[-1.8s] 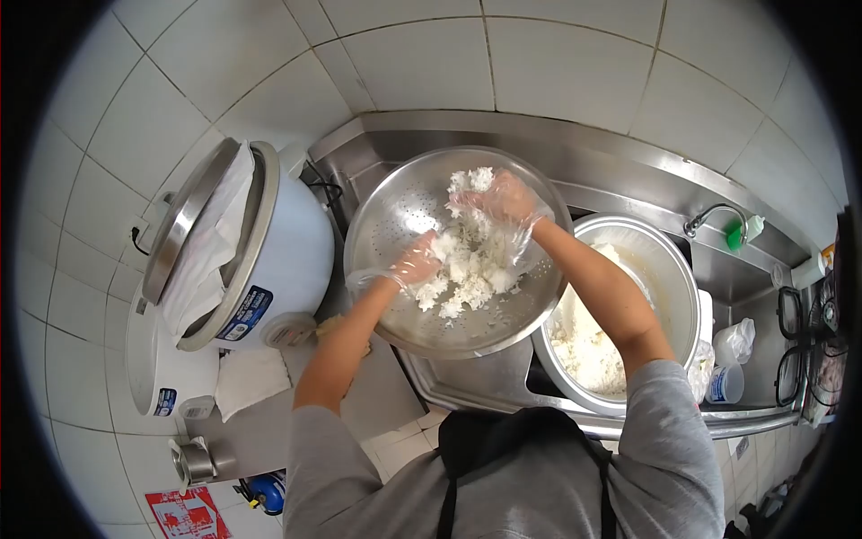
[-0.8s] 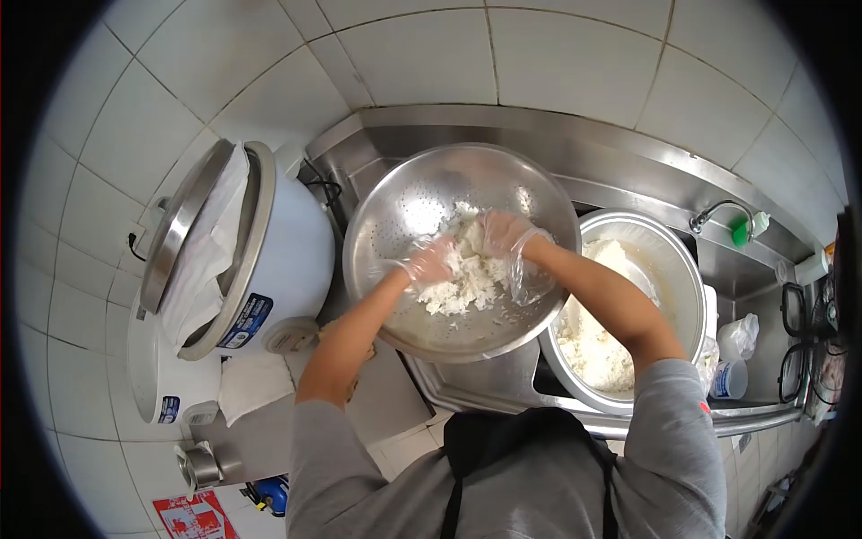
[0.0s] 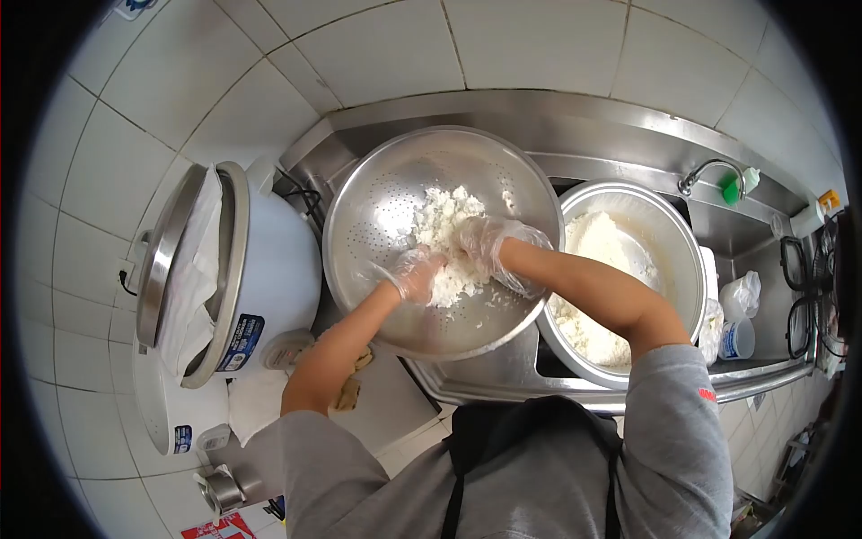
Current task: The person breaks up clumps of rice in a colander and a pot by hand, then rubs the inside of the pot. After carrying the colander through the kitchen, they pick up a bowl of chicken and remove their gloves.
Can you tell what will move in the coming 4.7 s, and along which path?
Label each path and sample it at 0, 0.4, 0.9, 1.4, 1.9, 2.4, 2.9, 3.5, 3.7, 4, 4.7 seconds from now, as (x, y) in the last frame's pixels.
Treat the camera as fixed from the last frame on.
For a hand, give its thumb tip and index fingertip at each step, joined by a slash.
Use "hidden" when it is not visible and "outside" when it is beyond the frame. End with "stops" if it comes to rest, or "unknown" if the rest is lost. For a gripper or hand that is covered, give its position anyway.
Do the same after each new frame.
loose cooked white rice: (450, 248) (472, 251) stops
large slab of cooked rice: (595, 245) (595, 245) (595, 245) (591, 260) (671, 219) (497, 162) (447, 219) (455, 214) (449, 217) (444, 227) (452, 239)
left hand: (424, 286)/(440, 257) (442, 236)/(417, 219) (539, 232)/(537, 211) (594, 281)/(573, 281) (669, 250)/(638, 216) (479, 201)/(423, 159) (423, 239)/(398, 219) (405, 245)/(395, 220) (395, 222)/(388, 211) (388, 202)/(395, 188) (419, 181)/(411, 161)
right hand: (476, 258)/(465, 247) (451, 224)/(443, 185) (627, 205)/(620, 186) (609, 237)/(593, 237) (683, 229)/(685, 201) (522, 184)/(529, 132) (477, 216)/(477, 192) (473, 178)/(464, 161) (459, 181)/(451, 170) (445, 196)/(435, 180) (424, 183)/(426, 164)

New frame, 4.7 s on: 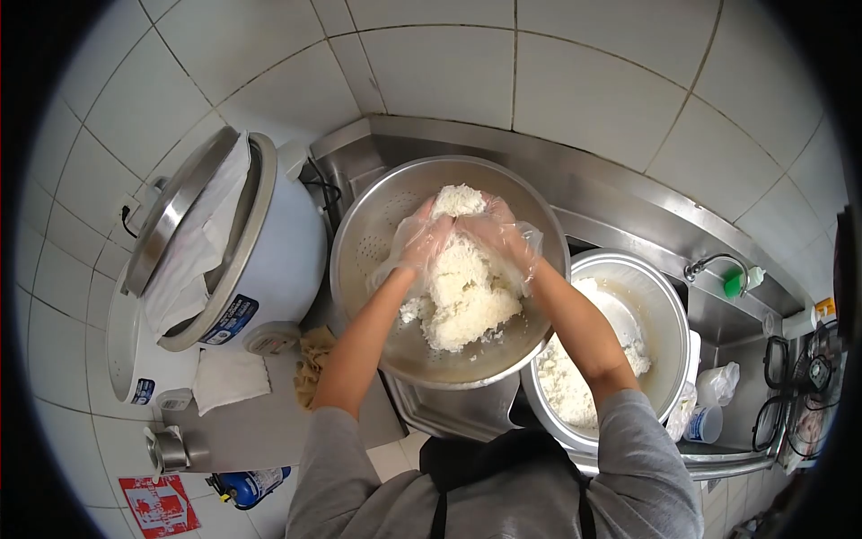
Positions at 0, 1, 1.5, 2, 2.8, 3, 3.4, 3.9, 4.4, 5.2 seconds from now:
loose cooked white rice: (416, 310) (416, 310) (431, 295) (443, 283) (443, 276) (449, 282) (454, 277) (446, 275) (432, 298) (444, 285)
large slab of cooked rice: (463, 276) (459, 287) (463, 301) (464, 304) (450, 304) (456, 308) (453, 319) (439, 310) hidden hidden
left hand: (448, 213)/(444, 189) (420, 215)/(414, 201) (445, 268)/(424, 251) (439, 227)/(423, 197) (425, 210)/(413, 212) (426, 274)/(429, 229) (424, 268)/(435, 237) (433, 267)/(424, 260) (430, 249)/(418, 216) (406, 221)/(384, 224)
right hand: (453, 217)/(459, 198) (456, 219)/(452, 207) (454, 255)/(435, 235) (448, 232)/(456, 212) (492, 277)/(472, 257) (494, 264)/(478, 230) (480, 292)/(449, 270) (469, 307)/(440, 275) (464, 263)/(462, 230) (475, 242)/(479, 220)

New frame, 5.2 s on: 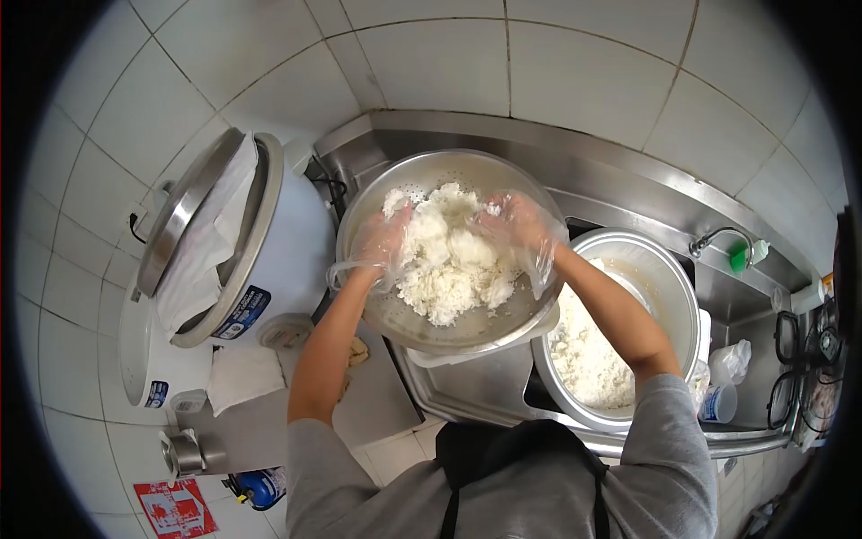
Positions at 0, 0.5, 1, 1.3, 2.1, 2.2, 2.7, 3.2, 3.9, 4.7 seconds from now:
loose cooked white rice: (451, 256) (453, 253) (454, 264) (454, 263) (450, 265) (452, 264) (462, 277) (468, 279) (467, 273) (471, 281)
left hand: (411, 205)/(390, 212) (412, 210)/(396, 190) (435, 255)/(424, 216) (426, 270)/(418, 218) (413, 199)/(399, 224) (421, 206)/(408, 223) (449, 271)/(456, 235) (470, 258)/(476, 242) (446, 235)/(455, 205) (450, 265)/(421, 210)
right hand: (480, 223)/(482, 202) (486, 296)/(463, 277) (474, 246)/(468, 208) (466, 257)/(452, 201) (481, 287)/(475, 257) (481, 271)/(473, 254) (442, 213)/(466, 213) (465, 231)/(446, 207) (473, 232)/(477, 216) (448, 245)/(448, 236)

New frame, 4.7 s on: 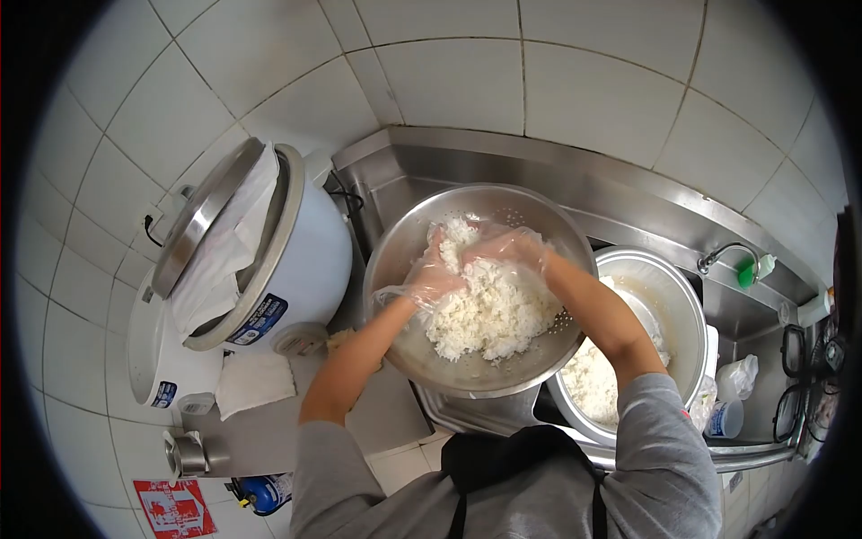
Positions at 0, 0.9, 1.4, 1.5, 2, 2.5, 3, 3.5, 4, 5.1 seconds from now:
loose cooked white rice: (485, 296) (479, 278) (480, 278) (479, 279) (489, 289) (482, 286) (469, 285) (475, 288) (472, 286) (488, 295)
left hand: (465, 281)/(437, 226) (461, 345)/(469, 318) (457, 300)/(463, 270) (453, 291)/(462, 258) (478, 285)/(482, 235) (454, 253)/(461, 230) (465, 247)/(464, 210) (468, 249)/(473, 217) (458, 239)/(463, 224) (448, 265)/(457, 237)
right hand: (464, 261)/(464, 252) (502, 295)/(484, 265) (496, 249)/(504, 233) (506, 264)/(511, 241) (501, 266)/(500, 253) (482, 246)/(497, 229) (529, 316)/(501, 280) (522, 303)/(507, 266) (529, 287)/(524, 266) (511, 256)/(501, 211)

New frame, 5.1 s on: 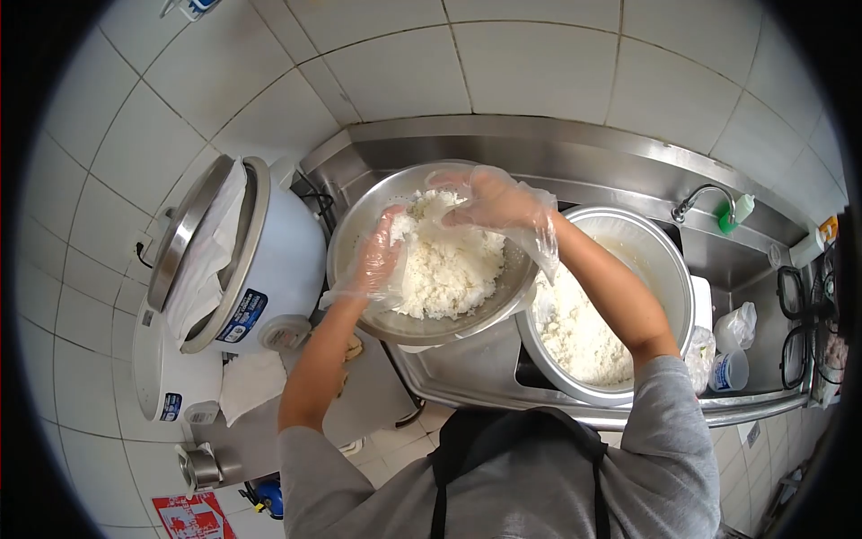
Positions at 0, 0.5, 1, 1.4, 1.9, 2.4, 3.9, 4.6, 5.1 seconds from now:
smaller chunk of cooked rice: (566, 303) (566, 303) (566, 303) (570, 275) (580, 281) (615, 282) (602, 197) (418, 209) (418, 212)
left hand: (399, 238)/(403, 210) (458, 283)/(470, 259) (503, 259)/(512, 228) (576, 287)/(589, 265) (595, 313)/(604, 299) (592, 307)/(591, 272) (577, 233)/(552, 177) (397, 225)/(386, 220) (383, 226)/(370, 227)
right hand: (448, 217)/(434, 179) (570, 200)/(563, 179) (612, 261)/(612, 264) (580, 257)/(576, 261) (581, 289)/(590, 258) (619, 305)/(625, 272) (621, 234)/(620, 162) (443, 207)/(438, 195) (434, 202)/(446, 192)

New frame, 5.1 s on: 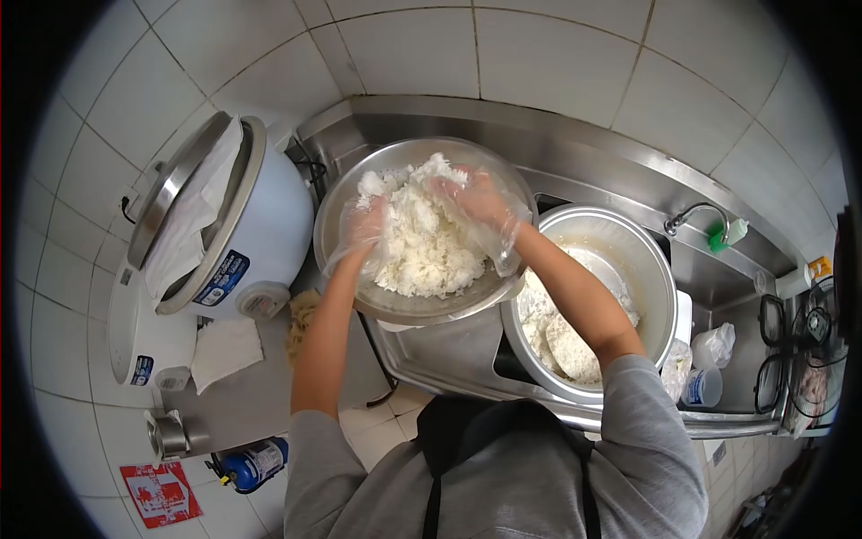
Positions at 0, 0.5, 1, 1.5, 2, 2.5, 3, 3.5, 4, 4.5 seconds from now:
left hand: (376, 199)/(362, 199) (387, 219)/(392, 193) (411, 255)/(419, 188) (402, 210)/(396, 186) (443, 216)/(423, 166) (426, 204)/(419, 180) (388, 243)/(386, 225) (397, 282)/(394, 227) (405, 256)/(419, 238) (402, 172)/(379, 180)
right hand: (434, 179)/(447, 171) (453, 328)/(438, 311) (460, 245)/(447, 207) (441, 195)/(444, 168) (452, 190)/(447, 196) (440, 173)/(428, 181) (429, 226)/(440, 207) (434, 235)/(429, 223) (441, 201)/(436, 184) (425, 259)/(405, 235)

